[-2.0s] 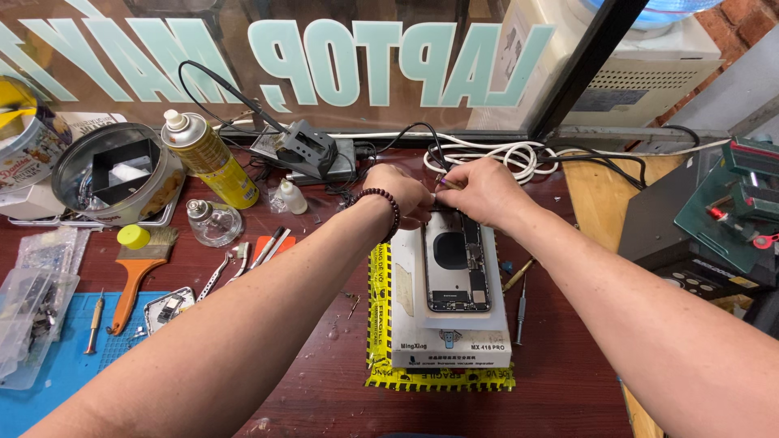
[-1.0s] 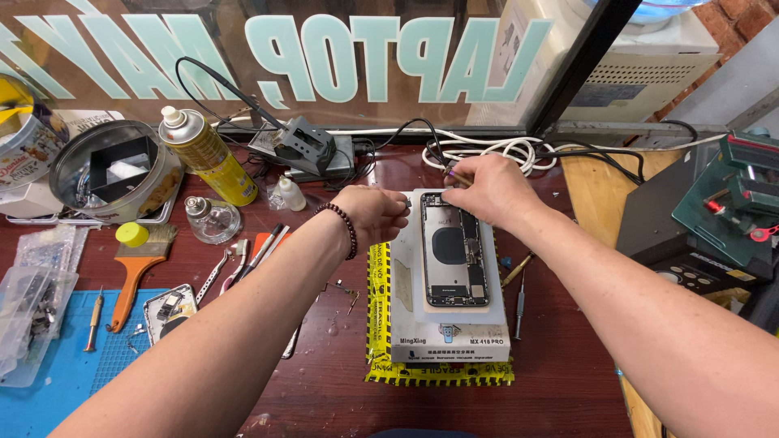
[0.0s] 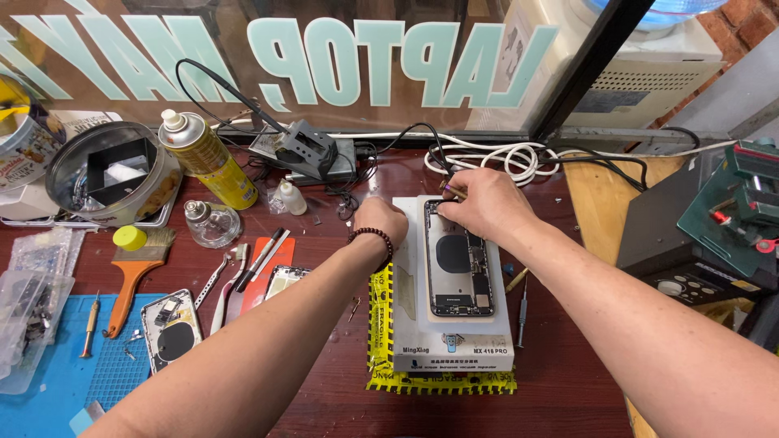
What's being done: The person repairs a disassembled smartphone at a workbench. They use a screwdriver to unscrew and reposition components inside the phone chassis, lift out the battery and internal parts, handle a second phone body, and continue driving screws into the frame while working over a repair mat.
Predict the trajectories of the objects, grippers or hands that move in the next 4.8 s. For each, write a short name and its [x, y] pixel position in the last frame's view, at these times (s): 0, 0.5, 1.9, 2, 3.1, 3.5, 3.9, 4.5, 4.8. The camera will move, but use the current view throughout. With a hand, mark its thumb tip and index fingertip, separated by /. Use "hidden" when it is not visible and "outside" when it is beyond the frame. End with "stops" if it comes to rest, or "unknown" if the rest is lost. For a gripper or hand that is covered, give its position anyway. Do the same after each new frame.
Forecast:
left hand: [398, 216]/[398, 216] [400, 217]/[402, 214] [400, 219]/[404, 215] [400, 220]/[404, 215] [398, 226]/[401, 215] [397, 224]/[401, 215] [396, 223]/[401, 217] [390, 235]/[387, 233] [387, 250]/[388, 245]
right hand: [443, 211]/[451, 199] [444, 211]/[452, 199] [444, 211]/[452, 198] [444, 211]/[452, 198] [448, 210]/[454, 201] [445, 211]/[452, 197] [444, 212]/[452, 197] [446, 213]/[452, 199] [454, 193]/[456, 183]

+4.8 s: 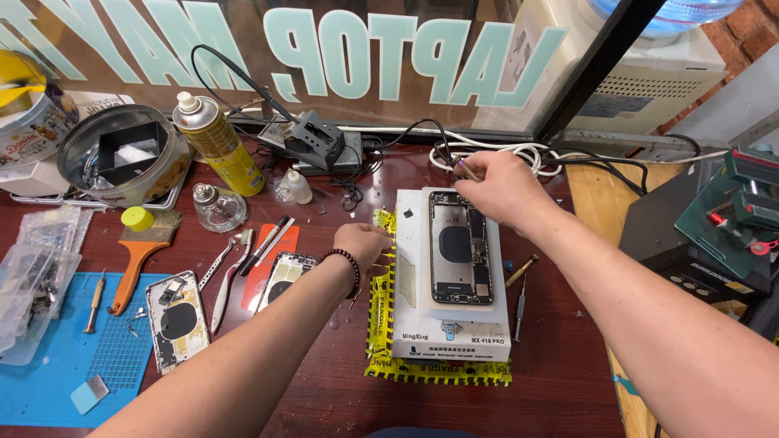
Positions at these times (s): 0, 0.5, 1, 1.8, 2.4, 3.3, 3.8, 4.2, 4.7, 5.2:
brass screwdriver with purple cap: [470, 173] [541, 220] [527, 261] [508, 254] [504, 254] [497, 252] [491, 241] [486, 233] [503, 233] [500, 226]
left hand: [390, 241]/[391, 237] [398, 239]/[400, 241] [426, 251]/[423, 253] [430, 261]/[422, 256] [426, 260]/[418, 255] [419, 260]/[412, 254] [416, 253]/[409, 245] [409, 250]/[404, 240] [404, 250]/[401, 240] [410, 251]/[404, 244]
right hand: [459, 187]/[460, 178] [546, 192]/[537, 194] [520, 236]/[511, 237] [486, 265]/[488, 259] [482, 265]/[485, 261] [475, 264]/[477, 261] [471, 257]/[475, 254] [477, 241]/[478, 251] [493, 237]/[493, 249] [488, 230]/[487, 241]

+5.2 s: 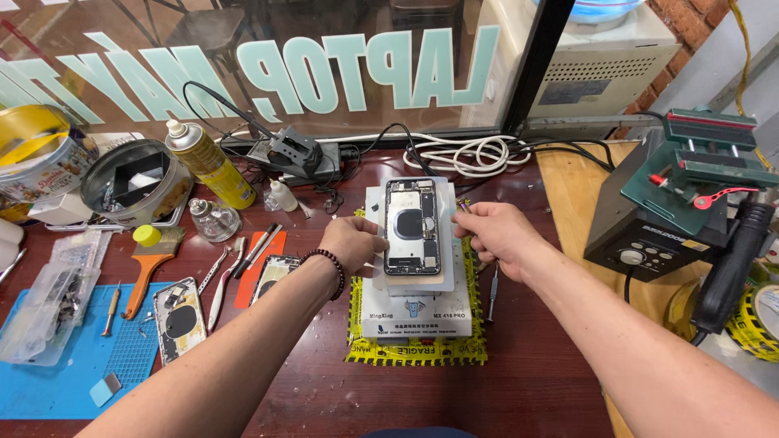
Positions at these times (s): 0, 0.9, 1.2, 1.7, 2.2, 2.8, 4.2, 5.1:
brass screwdriver with purple cap: [467, 212] [491, 200] [490, 189] [468, 184] [426, 172] [424, 175] stops
small black phone component: [375, 207] [389, 191] [393, 186] [404, 189] hidden hidden hidden hidden
left hand: [387, 243]/[382, 238] [381, 212]/[380, 209] [395, 192]/[392, 187] [404, 198]/[406, 190] [405, 198]/[402, 190] [403, 194]/[401, 187] [408, 193]/[405, 189] [409, 191]/[407, 185]
right hand: [456, 217]/[458, 227] [481, 204]/[482, 214] [479, 192]/[480, 202] [449, 190]/[452, 194] [413, 193]/[425, 188] [411, 194]/[422, 190] [418, 189]/[421, 185] [419, 190]/[421, 184]

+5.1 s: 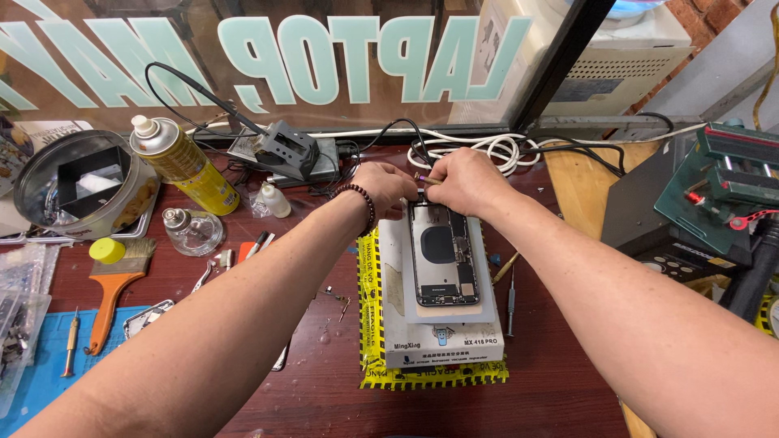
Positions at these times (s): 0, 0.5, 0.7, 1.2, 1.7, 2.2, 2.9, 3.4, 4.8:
brass screwdriver with purple cap: [432, 180] [431, 179] [431, 179] [462, 151] [503, 185] [482, 187] [514, 273] [512, 265] [479, 169]
left hand: [417, 193]/[414, 186] [410, 193]/[413, 189] [413, 196]/[412, 190] [416, 194]/[413, 189] [387, 196]/[386, 193] [365, 235]/[366, 232] [369, 221]/[372, 212] [374, 226]/[375, 219] [447, 212]/[438, 210]
right hand: [431, 194]/[431, 186] [426, 199]/[437, 191] [425, 199]/[436, 189] [455, 165]/[451, 166] [510, 164]/[503, 168] [489, 172]/[488, 172] [504, 268]/[508, 270] [492, 269]/[498, 272] [485, 154]/[511, 129]

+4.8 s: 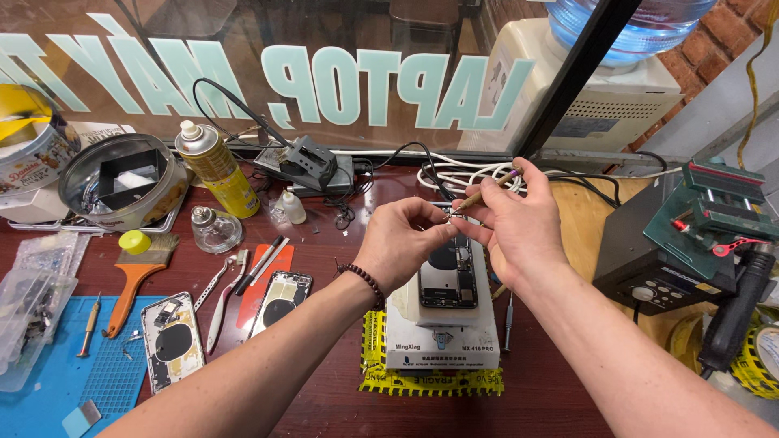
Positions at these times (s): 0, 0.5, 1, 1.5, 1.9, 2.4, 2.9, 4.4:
brass screwdriver with purple cap: [484, 192] [488, 192] [526, 196] [539, 222] [534, 224] [529, 226] [523, 226] [506, 228]
left hand: [453, 228]/[445, 227] [456, 227]/[447, 230] [435, 233]/[427, 238] [425, 253]/[417, 257] [430, 257]/[423, 260] [434, 261]/[427, 265] [437, 262]/[430, 266] [445, 262]/[436, 264]
right hand: [490, 178]/[515, 159] [495, 179]/[519, 155] [534, 183]/[562, 165] [535, 218]/[565, 200] [531, 218]/[541, 216] [527, 217]/[538, 217] [521, 219]/[532, 217] [500, 227]/[540, 206]

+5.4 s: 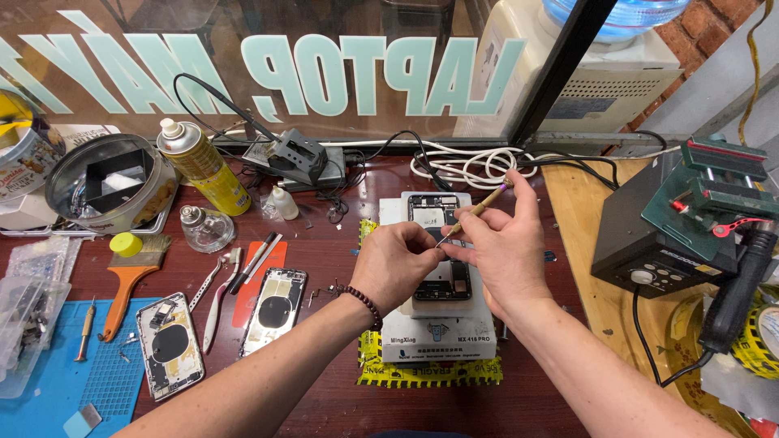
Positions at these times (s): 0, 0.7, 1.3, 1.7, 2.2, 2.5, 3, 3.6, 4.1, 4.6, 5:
brass screwdriver with purple cap: [475, 211] [477, 208] [477, 197] [533, 264] [499, 275] [504, 272] [514, 268] hidden hidden hidden hidden
brass screwdriver with dark cap: [500, 274] [500, 274] [500, 274] [500, 274] [500, 274] [500, 252] [558, 235] [525, 198] [492, 195] [495, 195] [498, 197]
left hand: [441, 250]/[432, 254] [444, 251]/[433, 254] [440, 250]/[431, 252] [428, 241]/[421, 245] [419, 235]/[412, 239] [417, 234]/[410, 239] [429, 239]/[423, 244] [443, 237]/[435, 238] stops
right hand: [464, 212]/[507, 173] [463, 214]/[506, 169] [468, 211]/[499, 166] [525, 260]/[533, 262] [502, 266]/[518, 265] [491, 268]/[506, 272] [541, 239]/[553, 233] [492, 190]/[552, 144] [468, 197]/[531, 149] stops

